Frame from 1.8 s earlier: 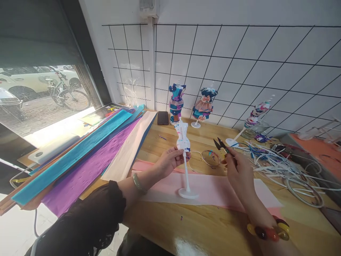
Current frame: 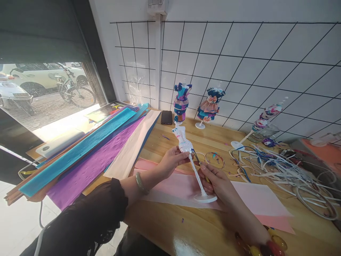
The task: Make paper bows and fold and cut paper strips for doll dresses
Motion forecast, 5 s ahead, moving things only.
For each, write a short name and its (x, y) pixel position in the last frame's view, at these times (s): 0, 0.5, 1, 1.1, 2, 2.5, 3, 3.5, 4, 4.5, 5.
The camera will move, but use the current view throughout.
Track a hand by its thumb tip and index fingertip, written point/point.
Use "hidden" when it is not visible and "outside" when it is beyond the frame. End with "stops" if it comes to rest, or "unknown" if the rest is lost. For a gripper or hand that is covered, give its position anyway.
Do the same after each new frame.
white miniature dress form: (190, 157) (190, 157) (190, 156) (190, 156) (199, 176) (199, 176) (197, 174) (197, 175) (197, 177) (198, 175) (200, 172)
black thread snips: (199, 164) (201, 165) (204, 160) (203, 160) (215, 158) stops
left hand: (189, 154)/(190, 151) (189, 153)/(191, 152) (191, 154)/(190, 151) (191, 154)/(190, 151) (203, 173)/(201, 166) (203, 172)/(201, 168) (202, 172)/(196, 166) (202, 172)/(198, 168) (202, 174)/(196, 169) (203, 172)/(203, 168) (201, 169)/(204, 164)
right hand: (200, 166)/(202, 176) (201, 165)/(198, 169) (203, 165)/(199, 163) (203, 166)/(200, 163) (205, 168)/(205, 174) (207, 168)/(207, 175) (206, 173)/(202, 174) (208, 172)/(204, 177) (205, 174)/(205, 181) (208, 168)/(207, 178) (208, 167)/(206, 176)

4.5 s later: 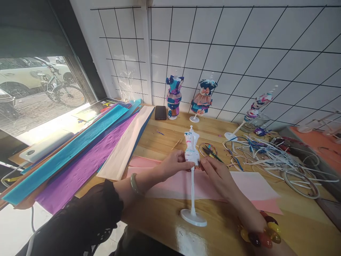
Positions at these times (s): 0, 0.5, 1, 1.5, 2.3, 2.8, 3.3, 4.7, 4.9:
white miniature dress form: (192, 169) (194, 166) (194, 162) (195, 163) (195, 165) (186, 157) (187, 159) (187, 157) (188, 159)
left hand: (196, 165)/(196, 161) (194, 162)/(198, 157) (193, 161)/(195, 153) (193, 162)/(199, 154) (191, 161)/(198, 155) (182, 148)/(189, 149) (183, 149)/(190, 147) (183, 149)/(189, 147) (184, 151)/(191, 150)
right hand: (201, 161)/(201, 171) (202, 160)/(200, 168) (204, 157)/(201, 166) (206, 158)/(202, 163) (205, 158)/(202, 163) (207, 157)/(203, 159) (198, 160)/(197, 167) (200, 159)/(199, 160) (200, 159)/(199, 163)

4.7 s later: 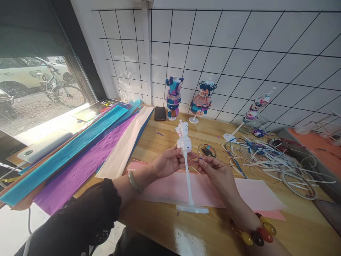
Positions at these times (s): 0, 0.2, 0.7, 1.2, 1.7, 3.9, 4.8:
white miniature dress form: (186, 158) (187, 160) (189, 163) (187, 162) (182, 158) (176, 156) (172, 157)
left hand: (182, 150)/(188, 148) (183, 152)/(190, 151) (186, 156)/(193, 155) (184, 153)/(190, 152) (181, 151)/(187, 149) stops

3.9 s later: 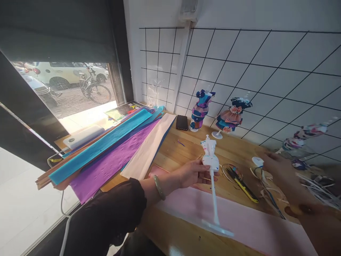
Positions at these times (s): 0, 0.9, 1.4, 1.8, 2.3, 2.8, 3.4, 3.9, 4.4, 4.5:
white miniature dress form: (212, 174) (208, 175) (214, 177) (220, 176) (222, 153) (232, 140) (233, 138) stops
coil of gold wire: (233, 175) (233, 175) (233, 175) (233, 175) (233, 175) (233, 175) (233, 175) (233, 175) (231, 172) (220, 171)
left hand: (211, 168)/(214, 167) (210, 169)/(213, 167) (212, 169)/(215, 168) (212, 166)/(216, 169) (214, 169)/(215, 166) (197, 150)/(200, 166) (198, 152)/(195, 172) (198, 154)/(195, 168) (207, 167)/(204, 167) (207, 167)/(204, 161)

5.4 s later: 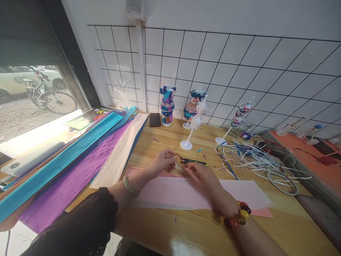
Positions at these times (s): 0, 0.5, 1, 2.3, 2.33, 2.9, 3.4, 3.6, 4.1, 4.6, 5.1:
black thread snips: (192, 161) (192, 160) hidden (204, 156) stops
coil of gold wire: (178, 163) (179, 160) (183, 159) (180, 161) (180, 161) (178, 161) (178, 160) (179, 161) (187, 157) (196, 151) (196, 151)
short gold wire strand: hidden hidden hidden hidden hidden hidden hidden hidden (175, 172) (178, 171) (183, 167)
left hand: (180, 159)/(175, 156) (177, 158)/(174, 154) (178, 159)/(177, 154) (178, 158)/(177, 163) (177, 156)/(176, 161) (179, 161)/(182, 161) (174, 155)/(176, 157) (170, 148)/(172, 154) (176, 157)/(177, 156) (177, 159)/(181, 154) (181, 166)/(187, 163)
right hand: (188, 169)/(187, 170) (198, 164)/(194, 159) (203, 159)/(201, 157) (188, 165)/(184, 162) (187, 165)/(184, 162) (185, 165)/(180, 162) (184, 165)/(180, 162) (182, 169)/(178, 170) (188, 166)/(185, 167) (196, 162)/(194, 163) (196, 161)/(196, 162)

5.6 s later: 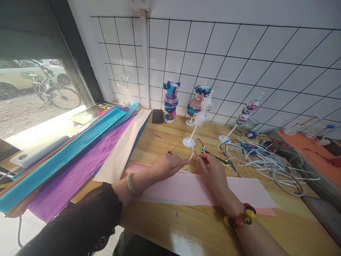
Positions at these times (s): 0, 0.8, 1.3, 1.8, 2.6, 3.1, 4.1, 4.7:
coil of gold wire: (198, 148) (208, 145) (237, 156) hidden hidden hidden hidden hidden
pale pink paper strip: (199, 190) (199, 190) (199, 190) (199, 190) (200, 178) (198, 178) (196, 177) (204, 168)
short gold wire strand: (188, 164) (183, 145) (175, 147) hidden hidden hidden hidden hidden
left hand: (184, 164)/(191, 163) (173, 144)/(175, 142) (175, 144)/(173, 145) (180, 150)/(173, 163) (184, 169)/(184, 164) (182, 171)/(183, 162) (180, 161)/(181, 158) (182, 158)/(184, 149)
right hand: (198, 158)/(197, 159) (207, 153)/(206, 155) (247, 157)/(246, 159) (198, 172)/(199, 174) (201, 168)/(200, 170) (198, 170)/(196, 172) (196, 165)/(195, 172) (203, 157)/(201, 162)

